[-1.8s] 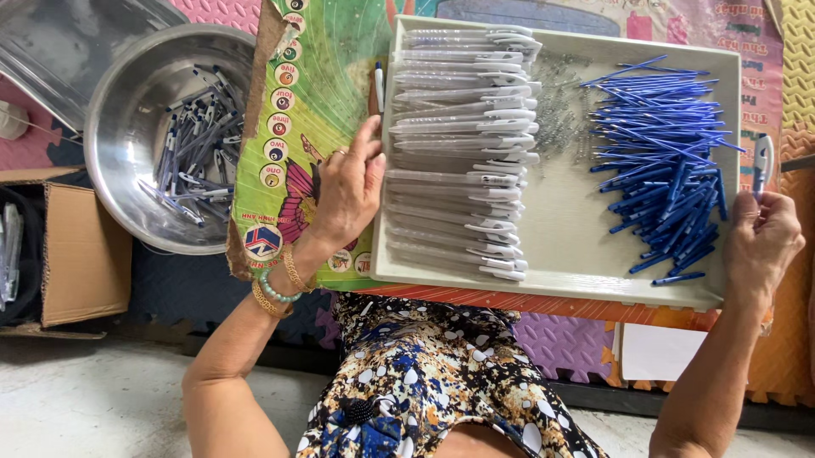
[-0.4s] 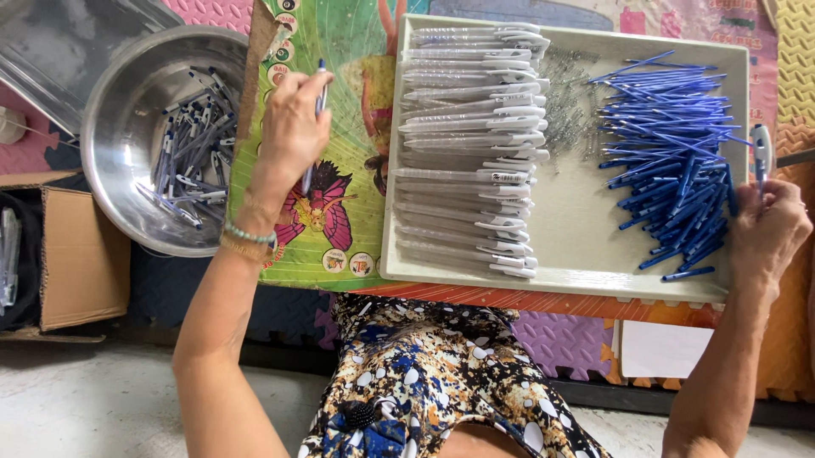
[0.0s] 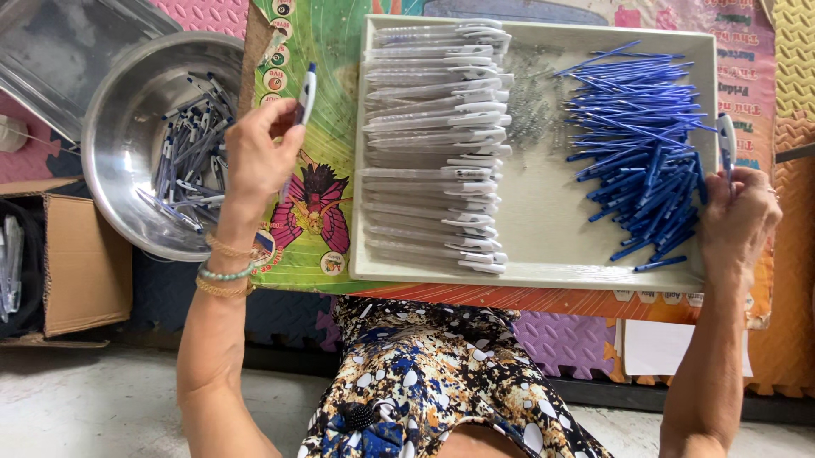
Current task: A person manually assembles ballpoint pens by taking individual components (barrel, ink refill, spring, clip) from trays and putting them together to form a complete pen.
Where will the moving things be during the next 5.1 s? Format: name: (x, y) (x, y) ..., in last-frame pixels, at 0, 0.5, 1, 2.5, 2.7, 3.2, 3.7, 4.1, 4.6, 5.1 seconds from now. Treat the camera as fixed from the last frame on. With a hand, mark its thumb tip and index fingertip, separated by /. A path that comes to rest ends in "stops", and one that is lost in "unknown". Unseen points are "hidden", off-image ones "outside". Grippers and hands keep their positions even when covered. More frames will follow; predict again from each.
white and blue pen: (726, 150) (738, 197) (614, 172) (616, 112) (603, 132) outside (645, 95) (639, 97) (637, 103) (664, 86)
pen with clear white barrel: (299, 121) (414, 153) (468, 173) (511, 197) (517, 188) (490, 162) (515, 119) (488, 75) (464, 139) (469, 134)
dark blue pen plunger: (312, 67) (413, 75) (485, 107) hidden hidden (719, 152) hidden hidden hidden hidden
left hand: (299, 126)/(304, 106) (418, 164)/(433, 134) (478, 189)/(485, 152) (507, 213)/(533, 177) (507, 201)/(541, 167) (475, 176)/(502, 144) (551, 127)/(542, 142) (533, 90)/(517, 101) (463, 141)/(461, 135) (468, 132)/(477, 122)
right hand: (716, 177)/(727, 175) (772, 184)/(723, 180) (506, 164)/(521, 155) (569, 144)/(563, 177) (578, 144)/(582, 172) (785, 130)/(732, 184) (604, 138)/(567, 133) (598, 143)/(589, 146) (625, 119)/(641, 133) (650, 103)/(667, 122)

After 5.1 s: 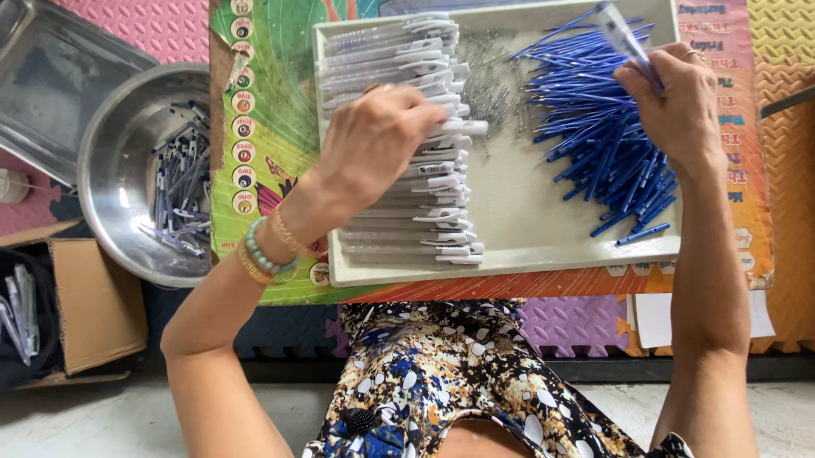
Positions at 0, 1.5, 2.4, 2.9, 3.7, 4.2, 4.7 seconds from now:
round steel bowl: (182, 176) (182, 176) (182, 176) (182, 176) (198, 179) (205, 142) (183, 84)
white and blue pen: (633, 51) (387, 20) (374, 19) (371, 20) (489, 38) (535, 53) (522, 58)
left hand: (434, 127)/(442, 115) (420, 184)/(400, 119) (325, 58)/(315, 32) (325, 66)/(308, 33) (195, 268)/(205, 272) (235, 228)/(228, 235) (223, 163)/(223, 170)
right hand: (621, 70)/(642, 87) (405, 39)/(409, 25) (389, 37)/(390, 17) (388, 38)/(385, 15) (488, 59)/(485, 31) (531, 81)/(519, 59) (514, 86)/(506, 62)

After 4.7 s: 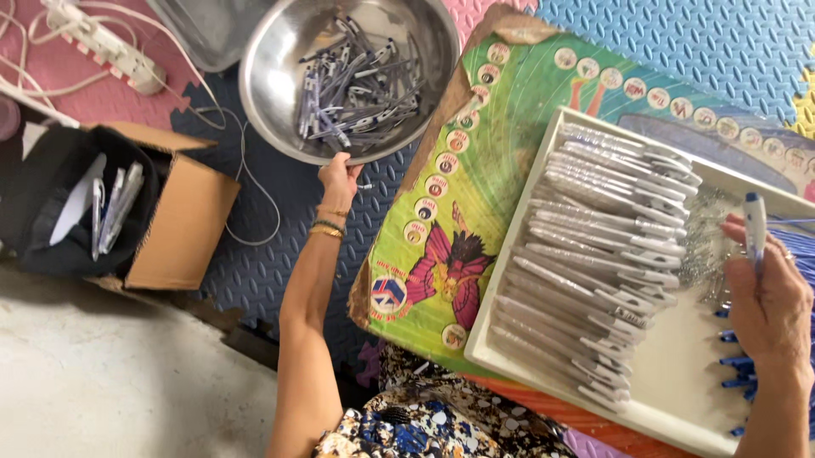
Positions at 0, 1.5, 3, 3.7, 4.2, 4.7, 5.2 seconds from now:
round steel bowl: (349, 66) (414, 2) (396, 75) stops
rectangular steel tray: (210, 19) (210, 19) (210, 19) (210, 19) outside outside (266, 135)
white and blue pen: (755, 235) (785, 247) (800, 244) hidden hidden hidden outside
left hand: (349, 151)/(343, 156) (371, 83)/(371, 85) (275, 215)/(242, 196) (267, 69)/(274, 100) (258, 1)/(258, 3) (211, 126)/(205, 129) (267, 262)/(258, 263)
right hand: (735, 256)/(728, 227) (758, 261)/(747, 233) (768, 264)/(752, 232) (785, 255)/(767, 234) (804, 316)/(812, 321) outside outside

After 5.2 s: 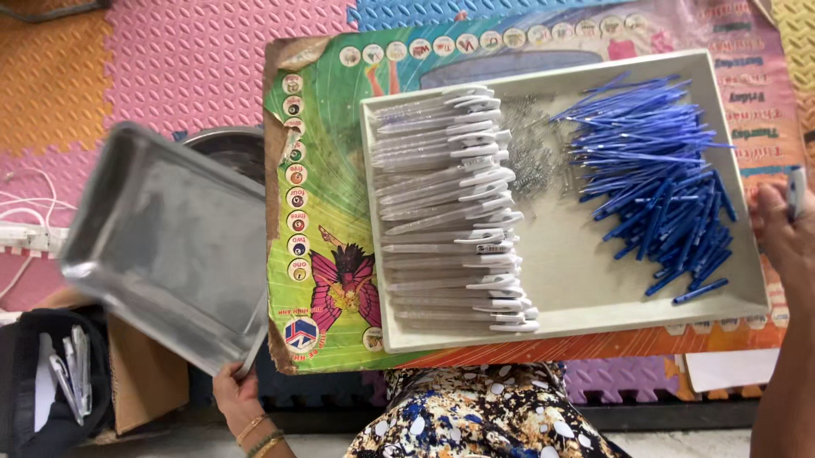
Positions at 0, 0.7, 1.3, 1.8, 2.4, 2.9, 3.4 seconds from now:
cream plastic tray: (558, 204) (562, 208) (418, 134) (245, 101) (108, 81) (108, 120) hidden
rectangular steel tray: (185, 248) (191, 268) stops
white and blue pen: (796, 195) (781, 201) (639, 57) outside (625, 48) hidden hidden
left hand: (241, 358)/(233, 364) (359, 223)/(378, 209) (246, 226)/(238, 191) (132, 245)/(160, 216) (29, 191)/(49, 177) (46, 168)/(58, 153) (111, 200)/(73, 233)
right hand: (763, 189)/(752, 199) (758, 197)/(766, 229) (610, 67)/(636, 106) outside (591, 31)/(583, 36) unknown

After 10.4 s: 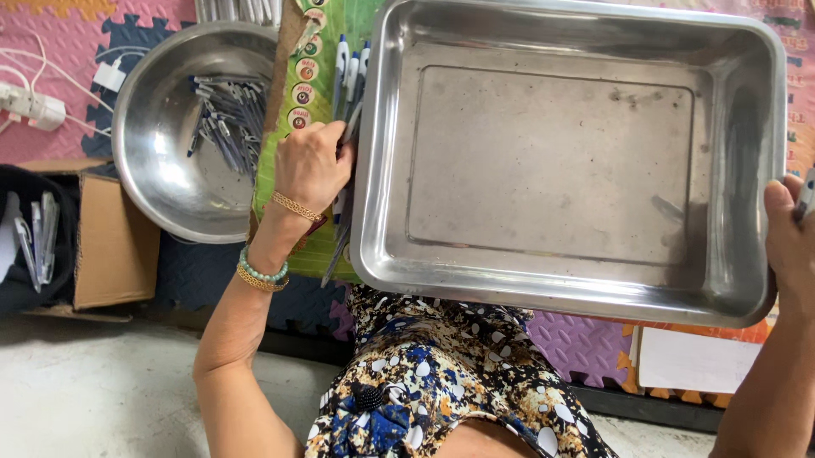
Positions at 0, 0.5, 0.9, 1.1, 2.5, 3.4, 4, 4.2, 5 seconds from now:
white and blue pen: (806, 197) (681, 198) (554, 199) (522, 181) (668, 159) (776, 48) outside (712, 98) (619, 67)
pen with clear white barrel: (349, 127) (325, 79) (503, 153) (519, 116) (514, 150) (483, 166) (431, 145) (439, 88) (523, 55)
dark blue pen plunger: hidden hidden (435, 127) (482, 58) (545, 79) (658, 97) (747, 79) (669, 146) (642, 250)
thin blue ink refill: hidden hidden hidden hidden hidden (576, 126) (614, 98) (614, 98) (598, 80)
left hand: (346, 142)/(338, 144) (273, 126)/(270, 113) (457, 141)/(468, 120) (513, 147)/(516, 79) (526, 162)/(534, 123) (477, 171)/(500, 150) (459, 154)/(450, 147) (440, 83)/(452, 86) (553, 60)/(549, 61)
right hand: (774, 191)/(768, 198) (791, 161)/(762, 155) (558, 199)/(524, 147) (542, 170)/(542, 138) (552, 142)/(571, 141) (719, 58)/(701, 83) outside/(787, 73) (702, 134)/(696, 153) (610, 96)/(625, 77)

